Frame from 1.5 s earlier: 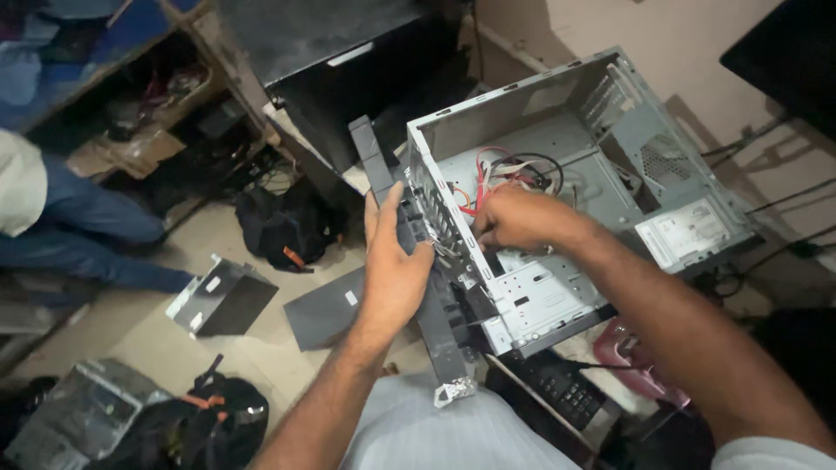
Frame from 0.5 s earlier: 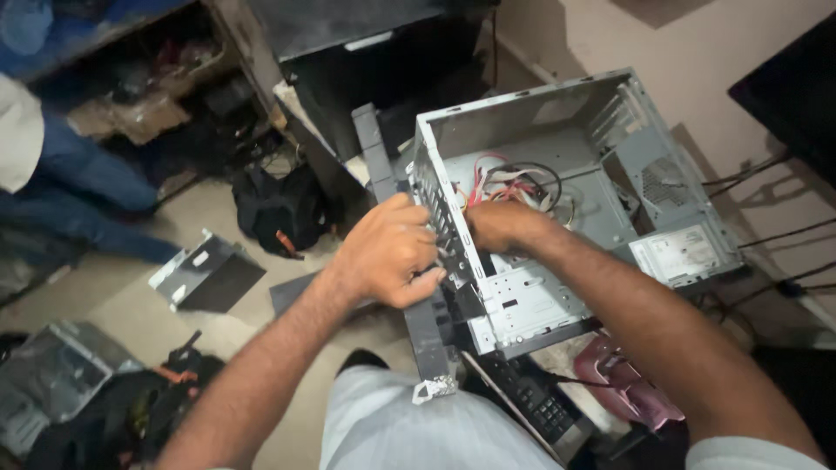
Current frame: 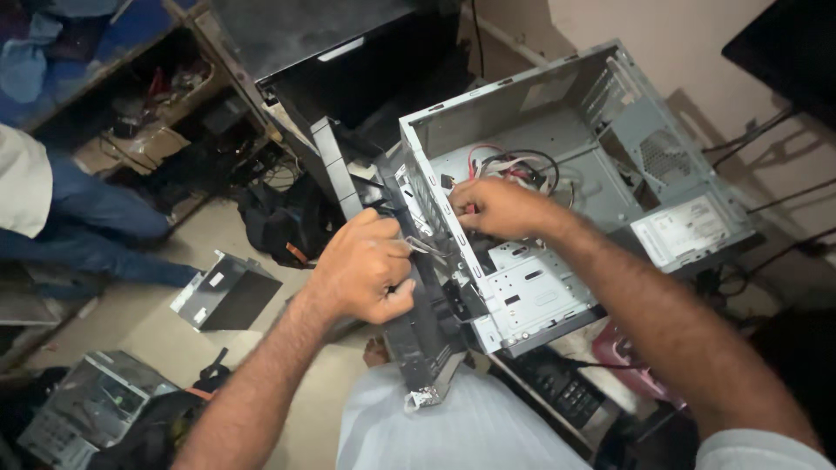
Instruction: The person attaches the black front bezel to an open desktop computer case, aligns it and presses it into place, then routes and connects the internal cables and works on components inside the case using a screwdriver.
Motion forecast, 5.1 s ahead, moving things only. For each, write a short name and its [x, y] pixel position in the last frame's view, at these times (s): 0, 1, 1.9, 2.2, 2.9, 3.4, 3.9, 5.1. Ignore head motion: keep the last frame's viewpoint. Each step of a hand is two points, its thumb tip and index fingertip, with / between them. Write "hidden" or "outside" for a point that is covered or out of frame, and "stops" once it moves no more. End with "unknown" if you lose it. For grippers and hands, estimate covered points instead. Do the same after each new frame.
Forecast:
black front bezel: [385, 268] [392, 261] [389, 263] [392, 267] [410, 259] [378, 273] [399, 255] [410, 257]
bundle of red and multicoloured cables: [503, 178] [515, 182] [518, 184] [513, 187] [509, 191] [507, 189] [517, 184] [509, 204]
left hand: [409, 292]/[384, 283] [424, 293]/[398, 283] [421, 297]/[403, 290] [422, 294]/[404, 287] [449, 292]/[429, 276] [401, 306]/[378, 298] [428, 286]/[410, 273] [452, 282]/[432, 262]
right hand: [460, 224]/[457, 217] [483, 230]/[484, 233] [499, 245]/[491, 245] [490, 246]/[492, 250] [473, 255]/[464, 246] [467, 244]/[469, 247] [479, 246]/[462, 235] [440, 410]/[458, 335]

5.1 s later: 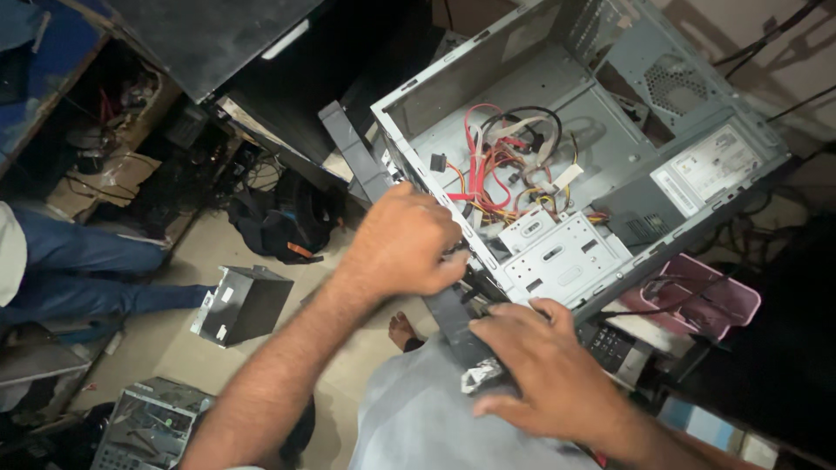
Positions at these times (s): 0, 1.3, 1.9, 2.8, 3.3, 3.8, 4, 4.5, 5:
black front bezel: [411, 248] [379, 285] [382, 283] [380, 295] [393, 275] [391, 268] [384, 274] [393, 276] [409, 279]
bundle of red and multicoloured cables: [507, 163] [507, 163] [500, 148] [515, 144] [519, 148] [517, 143] [514, 145] [508, 149] [505, 151]
left hand: [461, 265]/[436, 247] [363, 323]/[363, 309] [365, 321]/[370, 308] [373, 339]/[370, 322] [379, 327]/[392, 305] [396, 309]/[392, 308] [392, 315]/[386, 315] [406, 321]/[404, 318] [424, 339]/[427, 327]
right hand: [474, 399]/[478, 319] [542, 263]/[521, 241] [490, 209]/[478, 196] [481, 211]/[485, 202] [482, 219]/[488, 210] [479, 225]/[483, 211] [477, 219]/[482, 203] [504, 220]/[493, 195] [527, 211]/[519, 203]

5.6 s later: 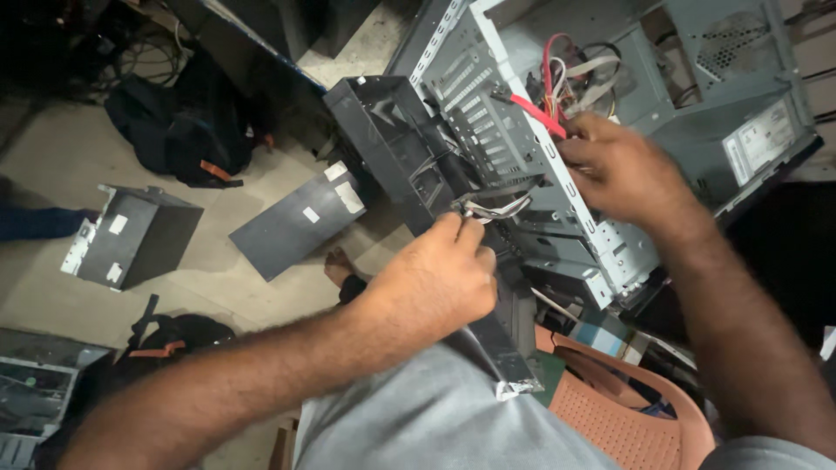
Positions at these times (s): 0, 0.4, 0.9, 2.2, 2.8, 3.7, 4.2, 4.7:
black front bezel: [438, 228] [438, 219] [433, 224] [435, 231] [424, 230] [444, 210] [442, 213] [435, 224]
bundle of red and multicoloured cables: [564, 89] [578, 87] [571, 90] [557, 100] [548, 103] [548, 105] [550, 99] [544, 94]
left hand: [453, 290]/[456, 277] [451, 284]/[452, 272] [446, 295]/[443, 290] [457, 300]/[448, 298] [433, 291]/[434, 287] [439, 250]/[452, 253] [427, 250]/[451, 251] [419, 251]/[440, 255]
right hand: [565, 171]/[557, 150] [567, 182]/[560, 165] [565, 180]/[555, 165] [543, 182]/[537, 170] [533, 196]/[504, 178] [509, 196]/[498, 178] [514, 188]/[488, 151] [531, 162]/[484, 154]

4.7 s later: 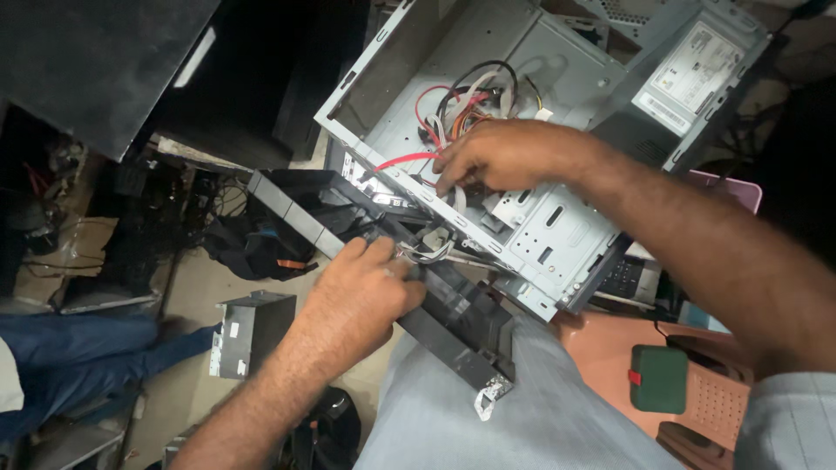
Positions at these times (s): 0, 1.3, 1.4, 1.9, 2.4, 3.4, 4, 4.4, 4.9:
black front bezel: [389, 277] [386, 247] [389, 242] [392, 236] [397, 231] [407, 246] [418, 219] [418, 218] [466, 211]
open grey computer case: [536, 124] [536, 124] [536, 124] [536, 124] [536, 124] [536, 124] [534, 131] [536, 111] [549, 94]
bundle of red and multicoloured cables: [464, 117] [504, 111] [508, 111] [504, 112] [507, 114] [504, 120] [473, 139] stops
left hand: [381, 306]/[403, 303] [396, 280]/[418, 272] [394, 279]/[415, 272] [400, 263]/[427, 243] [398, 262]/[430, 236] [405, 274]/[437, 246] [438, 258]/[467, 225] [440, 247]/[406, 238] [482, 249]/[494, 229]
right hand: [481, 181]/[434, 192] [472, 203]/[450, 188] [473, 206]/[451, 194] [463, 204]/[437, 192] [465, 206]/[434, 190] [475, 207]/[439, 191] [491, 323]/[503, 242] [475, 283]/[500, 223] [497, 275]/[507, 195]

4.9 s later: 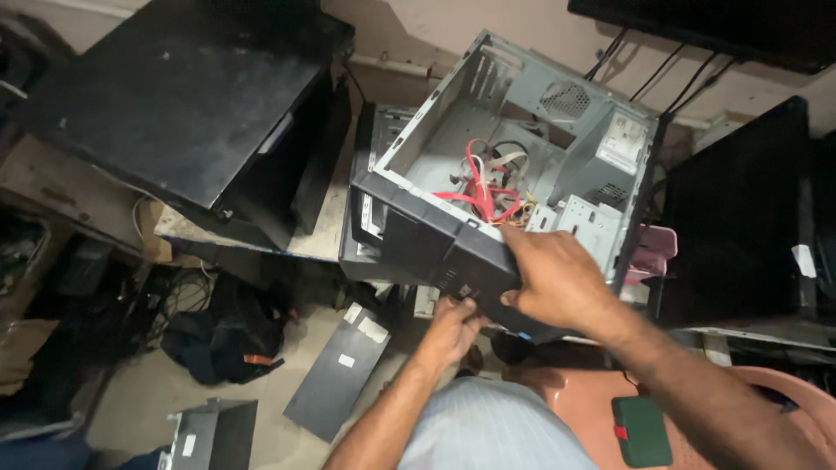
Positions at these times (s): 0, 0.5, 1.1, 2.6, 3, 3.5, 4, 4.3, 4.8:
black front bezel: [464, 261] [513, 244] [490, 245] [509, 195] [483, 189] [447, 204] [471, 219] [456, 226] [474, 232]
open grey computer case: [516, 170] [553, 140] [531, 106] [542, 125] [523, 108] [478, 74] [517, 120] [506, 117] [515, 120]
left hand: [474, 300]/[481, 282] [533, 285]/[546, 266] [497, 246]/[581, 220] [526, 246]/[515, 216] [508, 264]/[483, 218] [430, 264]/[412, 213] [422, 275]/[410, 217] [422, 277]/[403, 219] [497, 186]/[491, 97]
right hand: [508, 301]/[507, 234] [515, 241]/[525, 182] [436, 229]/[433, 211] [537, 187]/[535, 121] [570, 231]/[587, 147] [501, 260]/[530, 205] [489, 281]/[506, 248] [490, 287]/[516, 237] [517, 286]/[516, 240]

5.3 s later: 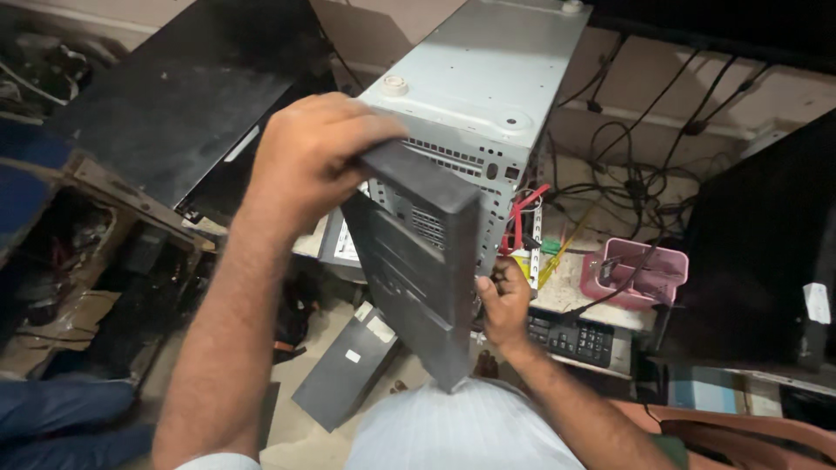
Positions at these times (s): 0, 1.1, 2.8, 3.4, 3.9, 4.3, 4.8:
black front bezel: [411, 268] [355, 302] [401, 334] [365, 339] [348, 326] [367, 295] [344, 296]
open grey computer case: [470, 131] [455, 156] [457, 138] stops
left hand: [377, 161]/[396, 124] [308, 159]/[310, 147] [267, 287]/[243, 265] [220, 300]/[303, 279] [228, 303]/[314, 266] [250, 260]/[319, 238] [233, 268]/[286, 238]
right hand: [482, 280]/[483, 269] [473, 291]/[475, 272] [486, 418]/[505, 418] [479, 391]/[455, 369] [504, 352]/[495, 347] [499, 315]/[493, 292] [577, 232]/[558, 250]

